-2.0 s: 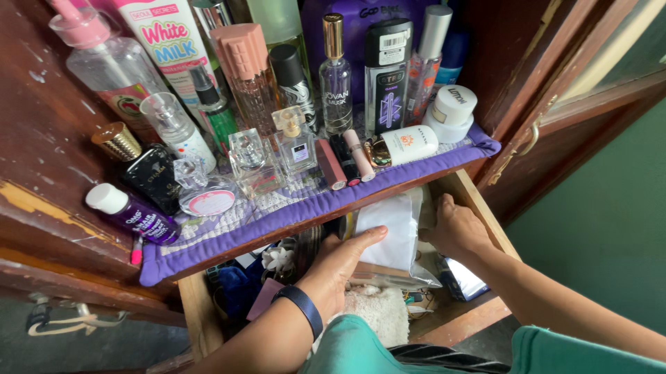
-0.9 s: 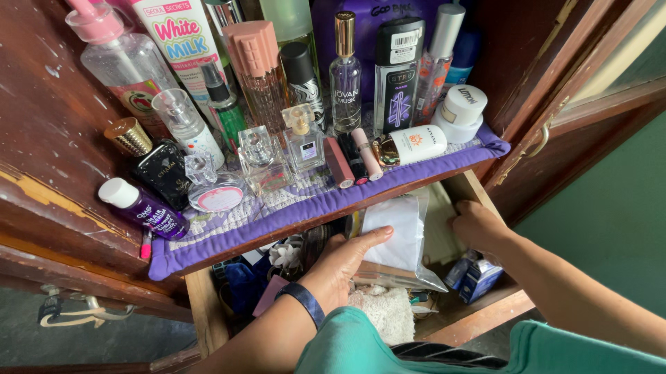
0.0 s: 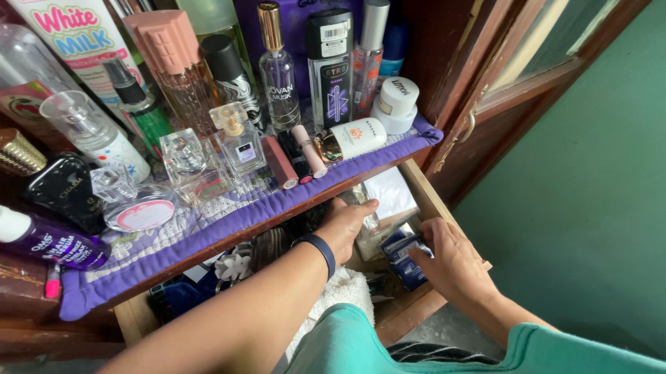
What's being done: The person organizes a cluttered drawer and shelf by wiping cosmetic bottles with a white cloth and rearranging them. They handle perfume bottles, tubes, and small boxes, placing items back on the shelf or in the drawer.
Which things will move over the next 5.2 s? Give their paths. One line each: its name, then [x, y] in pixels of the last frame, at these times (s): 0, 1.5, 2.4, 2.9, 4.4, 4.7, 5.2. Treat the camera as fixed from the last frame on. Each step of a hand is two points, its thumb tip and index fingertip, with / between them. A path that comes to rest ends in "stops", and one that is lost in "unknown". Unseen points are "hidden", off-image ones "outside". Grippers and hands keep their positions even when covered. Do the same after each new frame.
bunch of small blue boxes: [406, 257] [389, 258] [424, 253] [422, 257] [433, 245] [433, 244] [445, 253]
white cloth: [341, 296] [341, 296] [341, 296] [341, 296] [341, 296] [310, 353] [300, 316]
black hairbrush: hidden [302, 245] [302, 245] [302, 245] [313, 253] stops
left hand: [378, 200]/[359, 199] [371, 231]/[376, 233] [407, 260]/[415, 224] [367, 264]/[367, 244] [321, 282]/[320, 266] [351, 333]/[326, 269] [305, 266]/[310, 255]
right hand: [411, 250]/[426, 228] [400, 248]/[401, 232] [421, 270]/[424, 240] [426, 265]/[443, 246] [428, 257]/[457, 225] [416, 260]/[461, 221] [336, 278]/[346, 222]

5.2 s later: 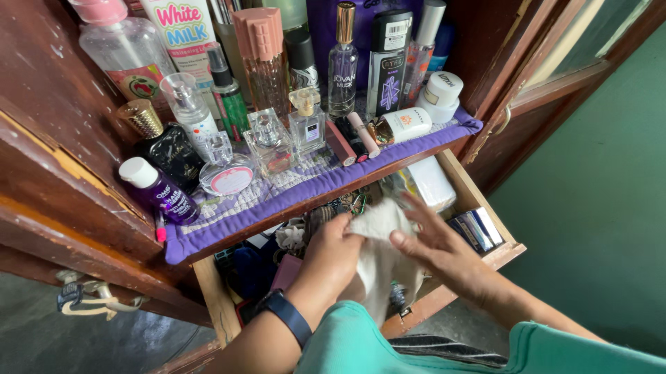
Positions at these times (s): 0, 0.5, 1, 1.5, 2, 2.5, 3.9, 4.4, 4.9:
white cloth: [381, 249] [358, 250] [251, 275] [256, 292] [295, 322] [294, 337] outside stops
packaged hair clip on white card: hidden hidden hidden hidden [298, 261] [298, 261] [366, 255] [373, 233] [418, 270]
wooden drawer: [354, 260] [354, 260] [368, 260] [369, 264] [387, 287] [385, 296] stops
left hand: [357, 230]/[360, 223] [348, 239]/[341, 196] [227, 260]/[200, 248] [233, 280]/[204, 267] [265, 311]/[246, 291] [272, 318]/[252, 295] [361, 256]/[351, 243] [377, 237]/[349, 206] [413, 273]/[389, 231]
right hand: [394, 235]/[397, 192] [374, 211]/[354, 214] [435, 313]/[399, 262] [427, 321]/[391, 279] [435, 356]/[414, 330] outside/[431, 353] [391, 273]/[365, 223] [413, 246]/[397, 235] [419, 212]/[404, 226]

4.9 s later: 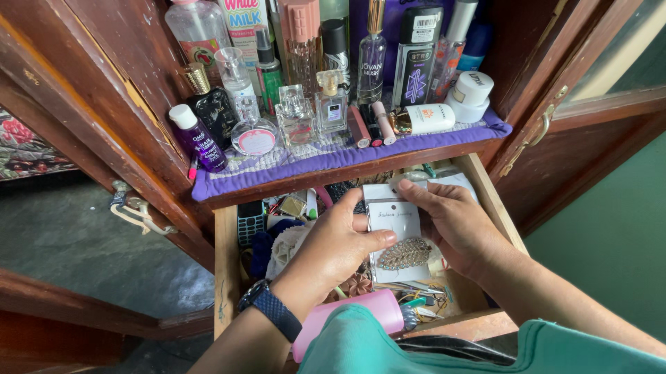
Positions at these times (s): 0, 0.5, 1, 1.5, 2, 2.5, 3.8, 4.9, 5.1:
white cloth: [286, 249] [286, 249] [364, 250] [412, 260] [389, 251] [379, 215] [376, 221] [416, 243] [398, 272]
packaged hair clip on white card: [398, 235] [387, 219] [384, 184] [358, 212] [355, 223] [364, 230] [341, 191] [382, 214] [370, 190]
left hand: [390, 235]/[381, 198] [343, 208]/[337, 199] [339, 217]/[332, 208] [366, 229]/[376, 222] [336, 191]/[377, 197] [339, 198]/[376, 194] [328, 178]/[356, 179] [371, 193]/[381, 190] [361, 179]/[366, 175]
right hand: [408, 182]/[395, 195] [412, 176]/[399, 190] [403, 180]/[388, 185] [388, 188]/[375, 201] [362, 216]/[353, 203] [359, 196]/[361, 181] [355, 221]/[357, 201] [400, 179]/[379, 182] [390, 207]/[362, 226]

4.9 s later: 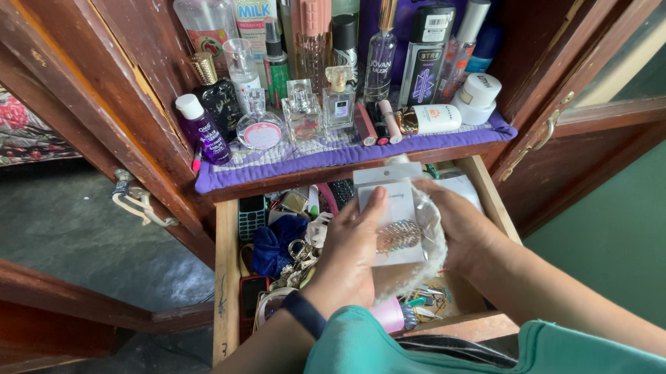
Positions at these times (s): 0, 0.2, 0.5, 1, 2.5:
white cloth: [425, 244] [406, 272] [414, 255] [401, 213] [344, 266]
packaged hair clip on white card: [390, 214] [378, 189] [335, 184] [375, 220] [328, 179]
left hand: [380, 192]/[389, 190] [370, 178]/[374, 174] [328, 176]/[336, 171] [384, 228]/[382, 190] [313, 155]/[323, 151]
right hand: [409, 179]/[387, 182] [398, 207]/[368, 225] [413, 204]/[384, 206] [385, 197]/[388, 168] [358, 190]/[341, 205]

